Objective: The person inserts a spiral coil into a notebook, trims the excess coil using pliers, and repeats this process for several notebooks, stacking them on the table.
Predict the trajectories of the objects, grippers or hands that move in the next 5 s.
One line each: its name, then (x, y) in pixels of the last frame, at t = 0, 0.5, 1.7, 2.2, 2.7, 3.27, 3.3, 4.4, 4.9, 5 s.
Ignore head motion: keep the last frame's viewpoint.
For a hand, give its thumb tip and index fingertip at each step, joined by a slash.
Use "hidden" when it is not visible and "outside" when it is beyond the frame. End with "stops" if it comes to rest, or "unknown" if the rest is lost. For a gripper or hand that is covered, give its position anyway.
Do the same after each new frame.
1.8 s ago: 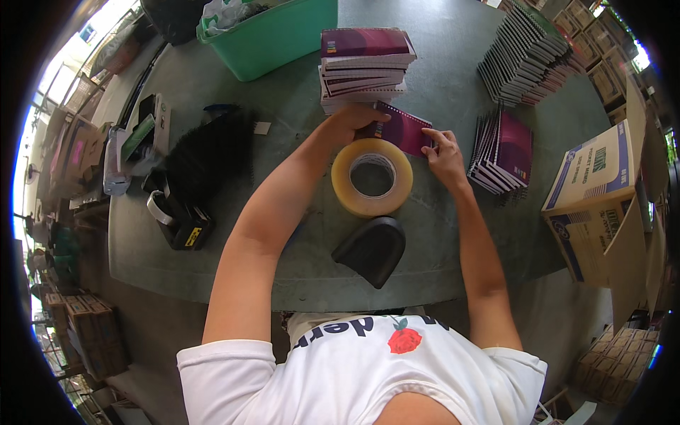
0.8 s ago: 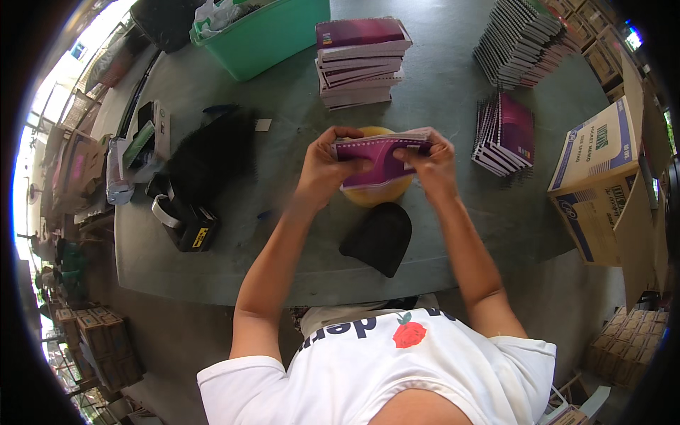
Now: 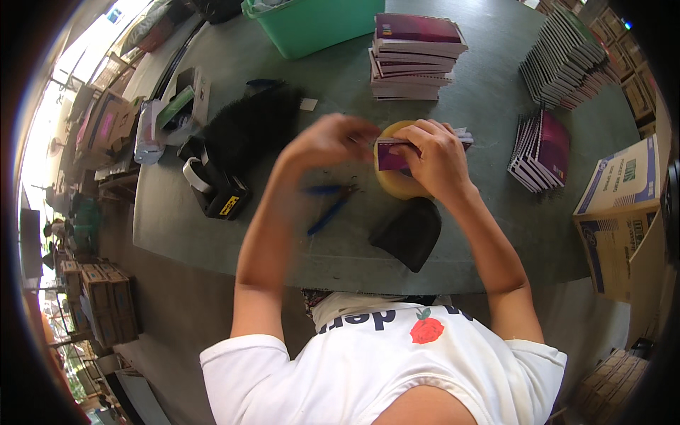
purple notebook: (409, 149) (402, 136) (413, 140) (403, 137) (418, 151) (425, 154) (428, 155) (412, 149) (383, 148) (382, 145)
black spiral coil: hidden (281, 102) (351, 130) (335, 131) (351, 127) (358, 139) (359, 139) (395, 145) (374, 140) (374, 138)
black rounded rubber pad: (409, 233) (409, 233) (409, 233) (416, 238) (384, 179) (403, 193) (402, 171) (416, 231) stops
left hand: (362, 141)/(369, 128) (292, 102)/(282, 96) (359, 121)/(354, 114) (413, 226)/(411, 198) (370, 171)/(384, 151) (396, 162)/(407, 141) (398, 161)/(407, 138) (424, 191)/(443, 174) (449, 162)/(457, 152) (448, 159)/(459, 153)
right hand: (399, 145)/(399, 141) (393, 133)/(397, 128) (378, 131)/(380, 124) (413, 134)/(413, 111) (429, 148)/(426, 134) (432, 153)/(428, 140) (434, 153)/(430, 140) (434, 155)/(426, 141) (442, 161)/(433, 152) (443, 161)/(436, 152)

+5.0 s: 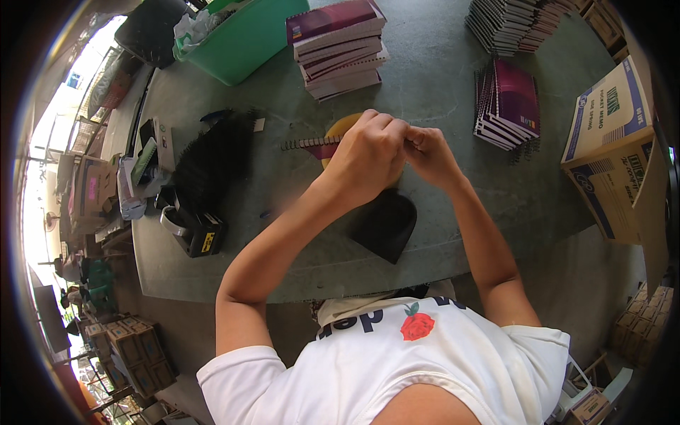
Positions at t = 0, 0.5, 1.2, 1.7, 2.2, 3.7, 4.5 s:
purple notebook: (328, 149) (361, 118) (525, 94) (514, 93) stops
purple notebook: (333, 20) (333, 20) (333, 20) (333, 20) (342, 37) (338, 129) (319, 135)
black spiral coil: (324, 141) (359, 106) (507, 88) (494, 88) stops
stack of unbound purple notebooks: (337, 51) (337, 51) (337, 51) (337, 51) (348, 63) stops
left hand: (395, 145)/(404, 135) (349, 132)/(340, 125) (346, 172)/(350, 164) (322, 112)/(306, 95) (326, 117)/(316, 97) (357, 144)/(349, 123) (253, 126)/(245, 124)
right hand: (397, 146)/(387, 139) (417, 114)/(416, 100) (539, 93)/(542, 85) (409, 41)/(393, 54) (409, 64)/(384, 74) (369, 120)/(383, 100) (339, 129)/(338, 119)

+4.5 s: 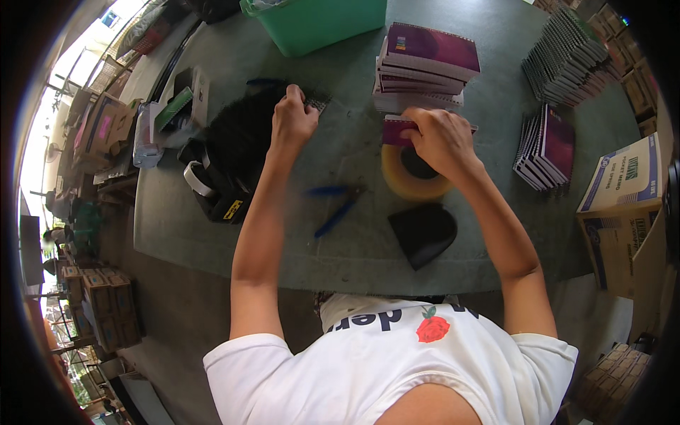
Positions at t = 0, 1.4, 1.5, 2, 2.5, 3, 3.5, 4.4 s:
purple notebook: (412, 131) (425, 134) (424, 134) (431, 129) (442, 145) (438, 138) (444, 140) (402, 137)
black spiral coil: (303, 102) (356, 118) (353, 129) (366, 116) (393, 123) (415, 121) (401, 123) (389, 126)
black rounded rubber pad: (424, 234) (424, 234) (432, 237) (386, 183) (403, 178) (421, 166) (430, 176) (426, 233)
left hand: (313, 103)/(304, 97) (401, 177)/(400, 165) (427, 223)/(425, 205) (380, 161)/(389, 141) (398, 145)/(408, 130) (401, 127)/(415, 112) (432, 153)/(442, 135) (462, 157)/(466, 147)
right hand: (407, 130)/(407, 121) (393, 119)/(389, 105) (389, 125)/(383, 108) (436, 129)/(435, 117) (440, 146)/(439, 135) (429, 144)/(424, 126) (432, 149)/(424, 133) (445, 154)/(436, 150)

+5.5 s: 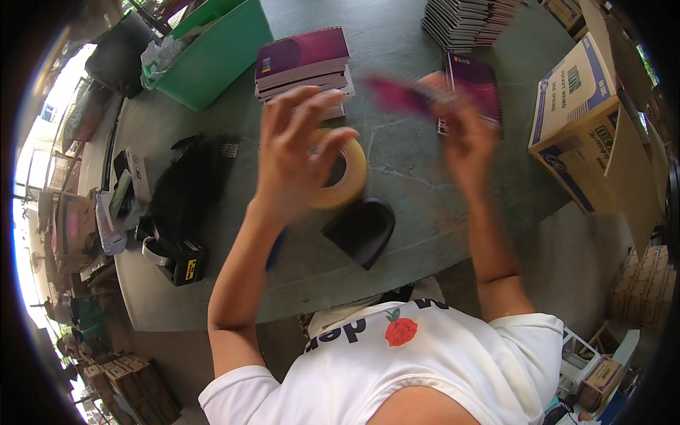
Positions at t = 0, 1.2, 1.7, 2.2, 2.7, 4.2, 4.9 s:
purple notebook: (407, 98) (477, 86) stops
purple notebook: (302, 51) (315, 109) (313, 153) (311, 149) (312, 150) (314, 142) (331, 151)
black spiral coil: (409, 84) (456, 83) stops
black spiral coil: hidden hidden (225, 150) (234, 155) (260, 163) (253, 148) (280, 153)
black rounded rubber pad: (361, 232) (361, 232) (361, 232) (361, 232) (361, 232) (341, 213) (296, 186)
left hand: (342, 125)/(339, 98) (282, 124)/(287, 111) (243, 156)/(232, 148) (251, 165)/(242, 161) (268, 169)/(261, 162) (332, 219)/(333, 179) (278, 176)/(281, 147)
right hand: (440, 108)/(438, 80) (340, 120)/(346, 93) (297, 155)/(293, 147) (293, 150)/(291, 143) (296, 151)/(285, 144) (322, 133)/(314, 121) (338, 149)/(327, 137)

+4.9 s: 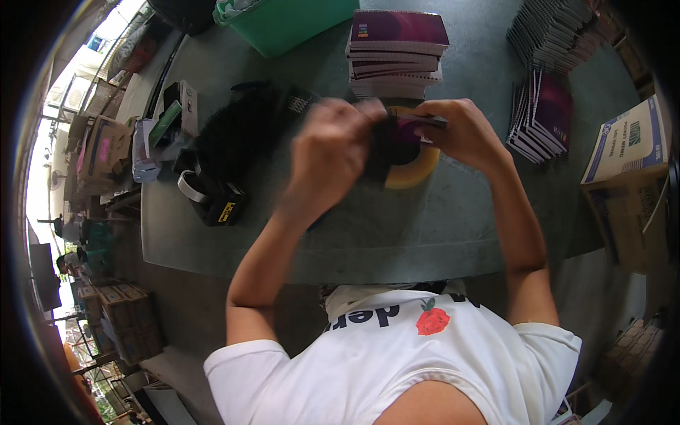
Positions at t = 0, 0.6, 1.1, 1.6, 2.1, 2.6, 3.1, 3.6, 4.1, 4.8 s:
purple notebook: (409, 129) (429, 130) (431, 132) (439, 140) (426, 138) (416, 131) (374, 128) (445, 117) (553, 110) (563, 110)
black spiral coil: (367, 115) hidden hidden hidden (417, 133) (408, 128) (372, 117) (444, 111) (536, 99) (546, 103)
black rounded rubber pad: (377, 151) (399, 133) (408, 125) (424, 141) (416, 232) stops
left hand: (357, 136)/(370, 108) (381, 117)/(390, 93) (392, 98)/(409, 79) (414, 112)/(426, 100) (423, 138)/(425, 121) (422, 136)/(419, 111) (448, 139)/(455, 132) (427, 147)/(432, 123) (380, 156)/(390, 142) (382, 192)/(386, 173)
right hand: (419, 129)/(411, 114) (431, 132)/(425, 116) (426, 137)/(418, 118) (423, 143)/(412, 125) (430, 137)/(422, 120) (432, 135)/(427, 128) (437, 139)/(431, 130) (458, 129)/(457, 109) (568, 107)/(574, 100) (389, 56)/(377, 35)

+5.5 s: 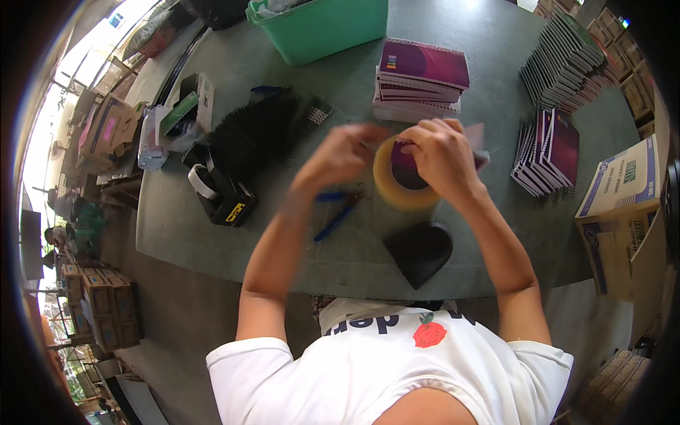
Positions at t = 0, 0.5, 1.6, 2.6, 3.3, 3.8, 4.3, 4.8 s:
purple notebook: (436, 154) (397, 135) (415, 152) (402, 152) (424, 157) (433, 158) (441, 159) (443, 160)
black spiral coil: hidden (329, 113) (368, 141) (335, 134) (399, 144) (428, 147) (441, 152) (405, 146)
black rounded rubber pad: (419, 253) (419, 253) (419, 253) (431, 257) (378, 136) (413, 137) (432, 143) (428, 251)
left hand: (371, 155)/(383, 135) (334, 121)/(330, 109) (376, 146)/(370, 144) (424, 248)/(433, 226) (361, 121)/(355, 98) (401, 126)/(402, 103) (416, 134)/(423, 121) (435, 177)/(438, 161)
right hand: (410, 146)/(406, 140) (391, 141)/(393, 131) (388, 150)/(385, 139) (394, 140)/(391, 126) (434, 159)/(431, 146) (434, 163)/(429, 143) stops

